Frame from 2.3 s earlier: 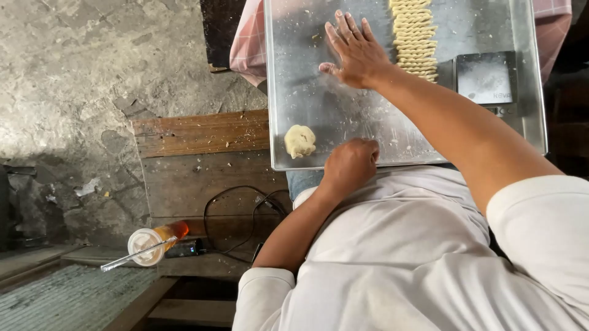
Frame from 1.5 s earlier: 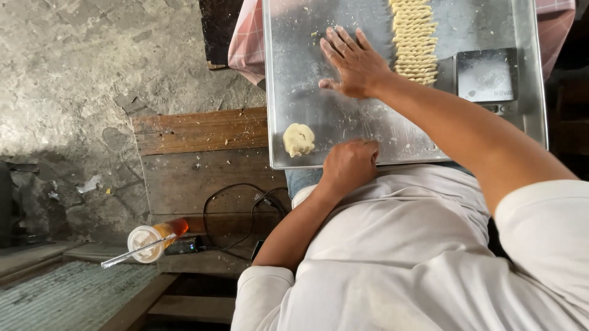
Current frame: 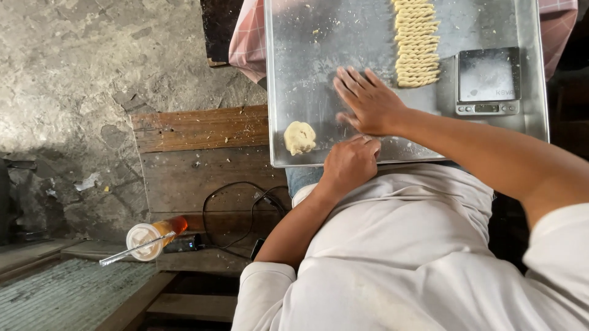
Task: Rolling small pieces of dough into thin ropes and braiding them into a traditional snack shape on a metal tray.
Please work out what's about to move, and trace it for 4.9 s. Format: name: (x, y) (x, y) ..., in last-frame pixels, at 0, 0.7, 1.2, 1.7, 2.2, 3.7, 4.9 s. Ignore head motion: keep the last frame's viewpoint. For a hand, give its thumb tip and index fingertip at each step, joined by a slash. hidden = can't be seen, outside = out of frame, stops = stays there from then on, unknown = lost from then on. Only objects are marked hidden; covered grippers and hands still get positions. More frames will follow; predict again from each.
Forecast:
left hand: (368, 148)/(369, 159) (364, 153)/(369, 161) (362, 156)/(368, 162) (362, 158)/(368, 161) (361, 158)/(368, 160) (369, 149)/(370, 159) (349, 127)/(347, 95)
right hand: (336, 117)/(334, 81) (342, 126)/(341, 86) (327, 101)/(330, 63) (315, 84)/(321, 49) (315, 69)/(322, 36) (337, 89)/(336, 56) (362, 119)/(355, 91)

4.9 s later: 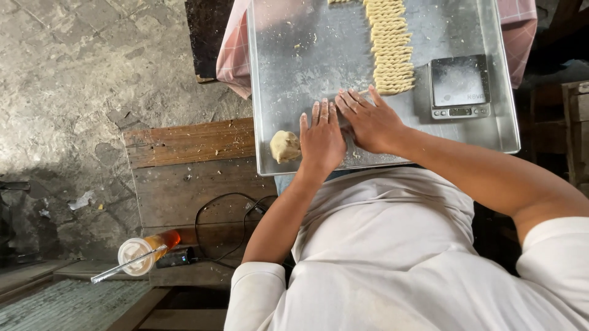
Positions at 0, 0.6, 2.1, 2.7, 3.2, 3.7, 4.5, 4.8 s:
small piece of dough (thin rope): hidden (342, 104) (352, 113) (355, 113) (360, 112) (364, 114) (353, 120) (356, 124)
left hand: (334, 136)/(331, 106) (333, 134)/(332, 107) (347, 145)/(345, 122) (350, 138)/(347, 115) (357, 136)/(350, 113) (360, 139)/(352, 118) (348, 139)/(345, 117) (351, 145)/(346, 125)
right hand: (347, 128)/(339, 101) (344, 124)/(347, 96) (358, 141)/(354, 117) (356, 134)/(360, 109) (363, 136)/(368, 109) (372, 137)/(376, 111) (354, 139)/(356, 114) (361, 147)/(364, 123)

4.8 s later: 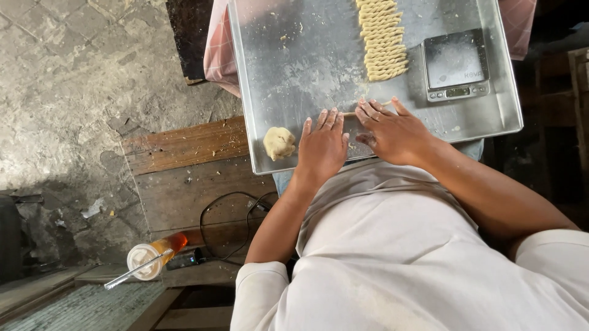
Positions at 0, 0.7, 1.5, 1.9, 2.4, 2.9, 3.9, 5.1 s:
small piece of dough (thin rope): (350, 114) (360, 111) (367, 108) (364, 108) (364, 104) (370, 105) (371, 96) (366, 97)
left hand: (345, 135)/(340, 115) (360, 136)/(353, 116) (364, 130)/(355, 109) (365, 135)/(357, 112) (362, 127)/(354, 104) (365, 129)/(354, 108) (363, 124)/(355, 101) (367, 124)/(355, 96)
right hand: (355, 137)/(358, 112) (362, 129)/(367, 102) (369, 126)/(376, 99) (364, 132)/(367, 104) (365, 126)/(370, 101) (377, 127)/(384, 103) (382, 125)/(387, 98) (369, 119)/(374, 94)

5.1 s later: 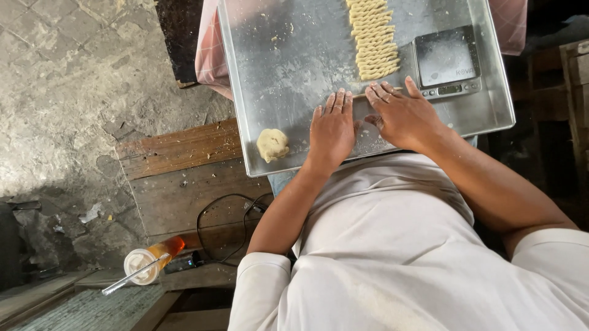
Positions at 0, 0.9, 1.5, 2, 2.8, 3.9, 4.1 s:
small piece of dough (thin rope): (359, 96) (366, 96) (369, 107) (367, 102) (361, 103) (358, 107) (357, 107)
left hand: (360, 122)/(348, 95) (368, 125)/(349, 100) (364, 140)/(348, 115) (333, 117)/(332, 107) (342, 119)/(346, 105) (351, 124)/(350, 127) (350, 125)/(349, 127)
right hand: (362, 117)/(367, 92) (374, 121)/(383, 90) (390, 130)/(392, 106) (401, 107)/(399, 98) (380, 118)/(376, 113) (367, 122)/(364, 115) (366, 118)/(366, 116)

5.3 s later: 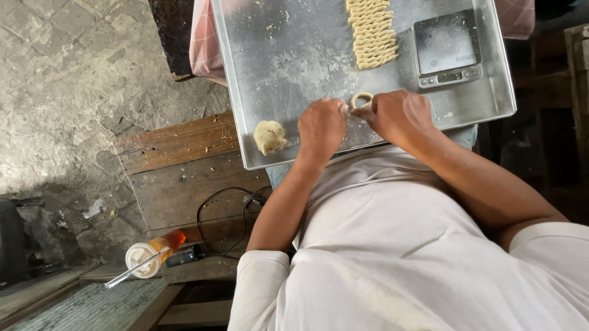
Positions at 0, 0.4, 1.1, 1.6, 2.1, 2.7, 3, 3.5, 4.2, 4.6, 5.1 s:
small piece of dough (thin rope): (361, 99) (362, 98) (360, 103) (363, 106) (361, 114) (358, 110) (358, 114) (358, 116) (359, 119) (358, 119) (354, 115)
left hand: (344, 108)/(342, 111) (360, 98)/(360, 95) (352, 104)/(353, 92) (349, 108)/(350, 111) (351, 117)/(351, 115) (344, 113)/(344, 114) (344, 115)/(343, 114) (343, 123)/(343, 120) (344, 123)/(343, 123) (343, 123)/(341, 120) (334, 118)/(336, 116)
right hand: (364, 112)/(379, 121) (365, 114)/(373, 110) (374, 109)/(379, 104) (382, 105)/(376, 101) (382, 117)/(378, 112) (374, 104)/(382, 115) (372, 104)/(388, 117) (374, 109)/(375, 103) (380, 121)/(383, 117) (379, 115)/(380, 115) (370, 107)/(373, 109)

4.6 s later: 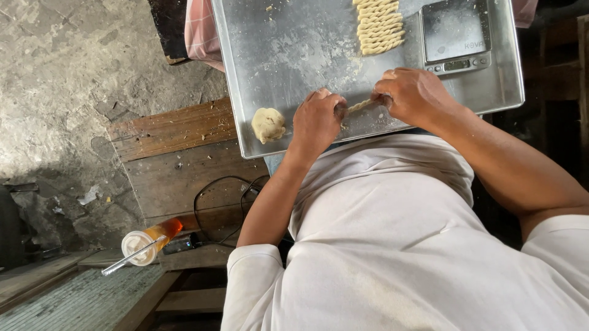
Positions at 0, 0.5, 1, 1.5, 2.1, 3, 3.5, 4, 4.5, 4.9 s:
small piece of dough (thin rope): (359, 106) (356, 102) (351, 100) (353, 99) (352, 101) outside outside outside stops
left hand: (343, 110)/(342, 107) (334, 105)/(337, 103) (338, 103)/(337, 104) (331, 104)/(337, 103) (324, 112)/(335, 103) outside outside outside (293, 84)/(286, 59) (282, 140)/(271, 122)
right hand: (381, 102)/(382, 102) (372, 94)/(375, 96) (374, 104)/(378, 101) (385, 98)/(372, 90) (386, 95)/(372, 91) outside outside outside (341, 107)/(344, 95) (339, 147)/(342, 136)

